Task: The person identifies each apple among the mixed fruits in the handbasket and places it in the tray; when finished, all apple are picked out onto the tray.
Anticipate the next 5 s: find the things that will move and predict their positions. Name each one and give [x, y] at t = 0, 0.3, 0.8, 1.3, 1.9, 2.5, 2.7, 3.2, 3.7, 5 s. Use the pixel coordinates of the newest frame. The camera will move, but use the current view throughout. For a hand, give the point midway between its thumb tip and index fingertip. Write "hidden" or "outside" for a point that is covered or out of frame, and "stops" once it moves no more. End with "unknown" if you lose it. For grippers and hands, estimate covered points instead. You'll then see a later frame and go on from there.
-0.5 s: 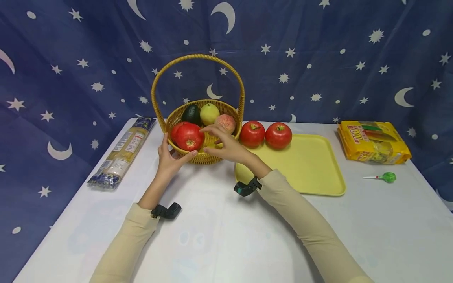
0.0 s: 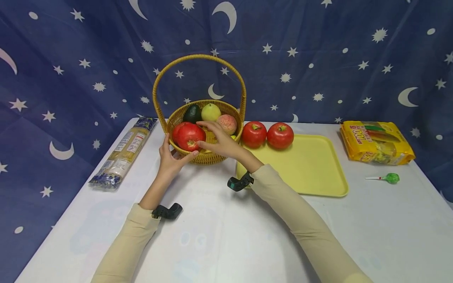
red apple: [190, 137] [190, 137] [191, 137] [193, 137] [196, 138] [199, 138] stops

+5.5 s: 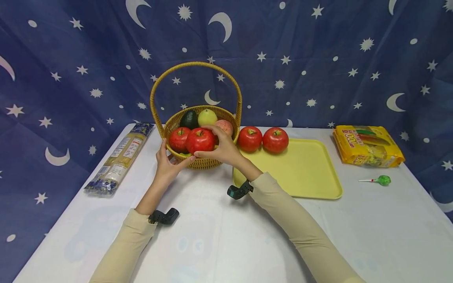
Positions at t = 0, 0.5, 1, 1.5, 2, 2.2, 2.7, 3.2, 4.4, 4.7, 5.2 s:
red apple: [200, 141] [202, 141] [206, 141] [211, 140] [214, 141] [215, 142] [218, 145] [222, 146] [240, 154] [243, 154] [246, 154]
right hand: [198, 140] [201, 139] [207, 137] [212, 137] [215, 139] [216, 140] [220, 142] [223, 143] [240, 151] [243, 151] [246, 152]

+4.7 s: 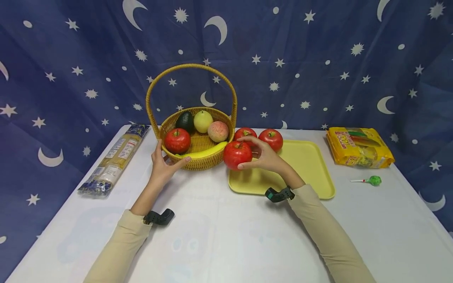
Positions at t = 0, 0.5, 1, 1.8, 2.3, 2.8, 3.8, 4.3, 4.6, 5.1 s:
red apple: [238, 155] [242, 155] [245, 157] [246, 161] [246, 161] [246, 160] [242, 159] stops
right hand: [238, 152] [241, 153] [243, 154] [245, 160] [246, 158] [247, 156] [243, 156] [244, 155] [246, 154] [248, 152]

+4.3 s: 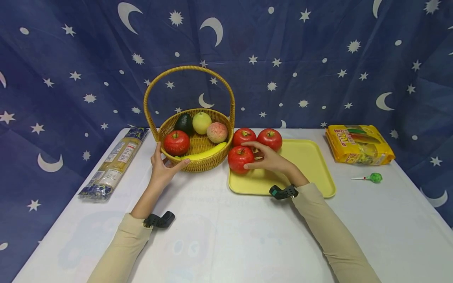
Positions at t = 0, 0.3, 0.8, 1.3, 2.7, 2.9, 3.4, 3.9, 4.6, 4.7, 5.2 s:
right hand: [243, 156] [245, 154] [247, 152] [249, 151] [235, 154] [230, 154] [216, 156] [209, 155] [195, 153] [194, 153] [190, 150]

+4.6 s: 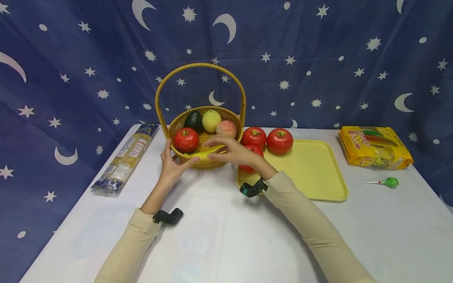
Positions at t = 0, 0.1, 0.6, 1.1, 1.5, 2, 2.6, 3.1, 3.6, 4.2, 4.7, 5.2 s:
right hand: [205, 152] [204, 151] [200, 149] [196, 143] [192, 142] stops

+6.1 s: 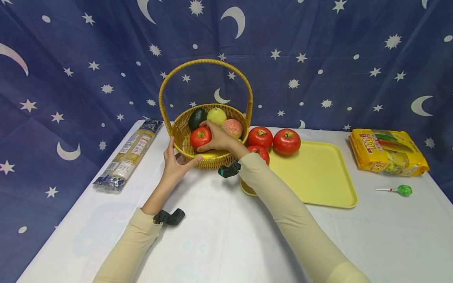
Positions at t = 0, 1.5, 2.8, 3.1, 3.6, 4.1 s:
red apple: [201, 138] [201, 135] [212, 141] [216, 140] [220, 141] [224, 145]
right hand: [198, 138] [196, 133] [207, 137] [210, 137] [216, 138] [219, 143]

